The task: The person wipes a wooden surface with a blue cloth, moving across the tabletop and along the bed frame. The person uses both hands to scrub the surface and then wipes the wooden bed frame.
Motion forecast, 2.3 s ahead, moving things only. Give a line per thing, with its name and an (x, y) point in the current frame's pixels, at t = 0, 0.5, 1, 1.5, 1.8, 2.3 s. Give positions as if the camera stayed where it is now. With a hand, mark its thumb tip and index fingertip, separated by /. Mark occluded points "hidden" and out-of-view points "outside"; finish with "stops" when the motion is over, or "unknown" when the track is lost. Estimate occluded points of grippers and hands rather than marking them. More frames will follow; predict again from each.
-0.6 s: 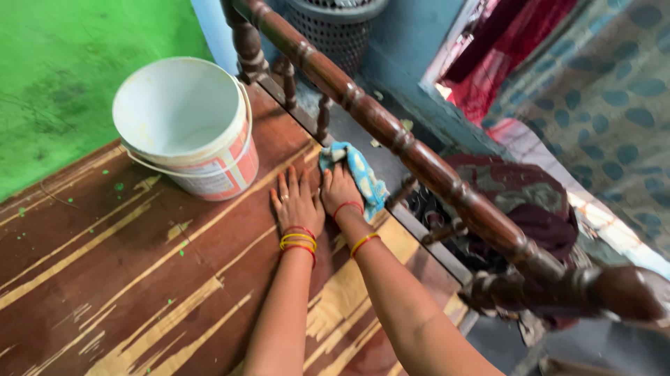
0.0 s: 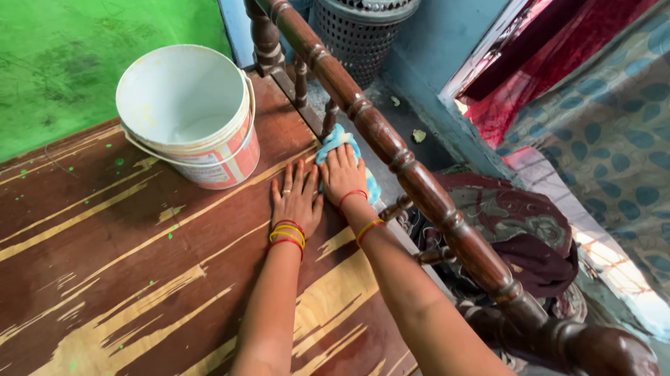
blue and white patterned cloth: (350, 161) (350, 177) (359, 214) (365, 213) (366, 209) (360, 196)
left hand: (321, 197)/(313, 165) (325, 194)/(312, 169) (326, 196)/(314, 171) (332, 199)/(324, 168) (334, 194)/(322, 166) (327, 190)/(315, 166)
right hand: (320, 167)/(329, 150) (331, 179)/(355, 162) (343, 247)/(362, 222) (332, 239)/(339, 208) (328, 230)/(336, 200) (320, 204)/(326, 178)

